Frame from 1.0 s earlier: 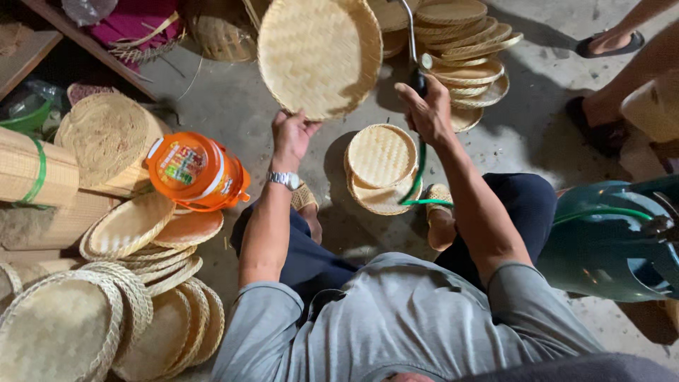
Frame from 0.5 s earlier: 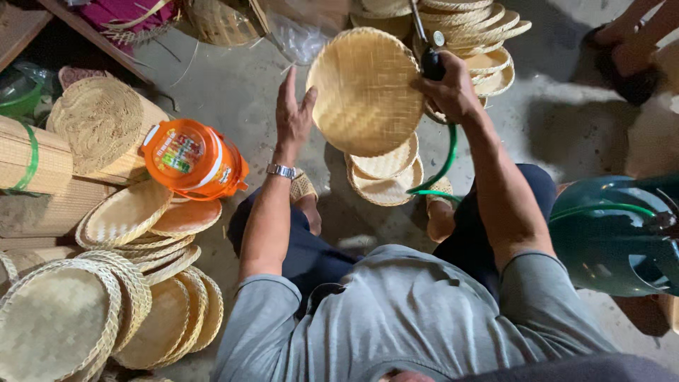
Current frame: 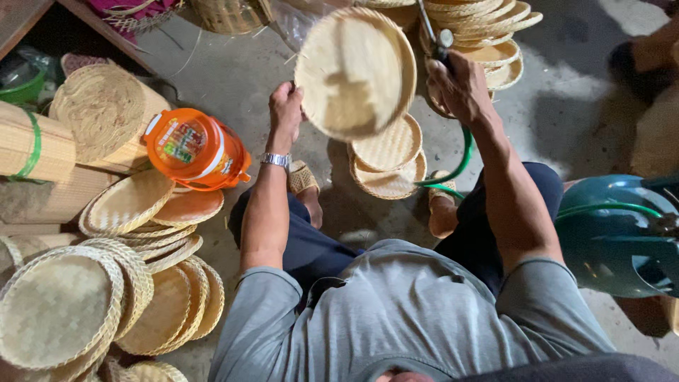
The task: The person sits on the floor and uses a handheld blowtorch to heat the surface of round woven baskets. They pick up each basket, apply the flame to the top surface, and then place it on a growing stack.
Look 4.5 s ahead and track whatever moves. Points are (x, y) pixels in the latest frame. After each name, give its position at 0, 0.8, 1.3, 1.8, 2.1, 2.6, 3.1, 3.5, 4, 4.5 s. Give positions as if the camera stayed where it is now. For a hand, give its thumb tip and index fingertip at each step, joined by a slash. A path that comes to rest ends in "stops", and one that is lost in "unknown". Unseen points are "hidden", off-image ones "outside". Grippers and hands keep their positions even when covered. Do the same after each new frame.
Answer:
round woven bamboo basket: (355, 73) (270, 35) (289, 35) (310, 41) (300, 39) (331, 108) (300, 66) (312, 85) (282, 63) (289, 57)
handheld blowtorch with green hose: (438, 48) (408, 95) (423, 68) (398, 46) (426, 66) (400, 85) (426, 97) (396, 99) (390, 135) (397, 86)
left hand: (302, 87)/(305, 85) (251, 79)/(249, 74) (258, 77)/(258, 73) (267, 75)/(266, 69) (260, 76)/(247, 62) (318, 121)/(314, 94) (290, 95)/(281, 96) (277, 82)/(280, 86) (240, 81)/(246, 69) (239, 76)/(246, 68)
right hand: (426, 67)/(429, 75) (412, 114)/(417, 122) (424, 85)/(431, 100) (404, 67)/(410, 80) (420, 84)/(424, 99) (401, 102)/(407, 113) (423, 114)/(427, 127) (394, 117)/(398, 126) (395, 144)/(403, 151) (404, 106)/(407, 116)

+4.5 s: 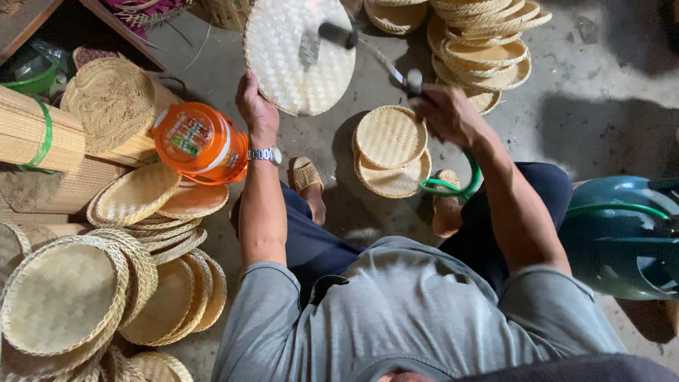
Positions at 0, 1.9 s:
handheld blowtorch with green hose: (408, 85) (411, 56)
left hand: (249, 71)/(256, 63) (267, 68)/(274, 53)
right hand: (414, 105)/(417, 115) (418, 83)/(415, 92)

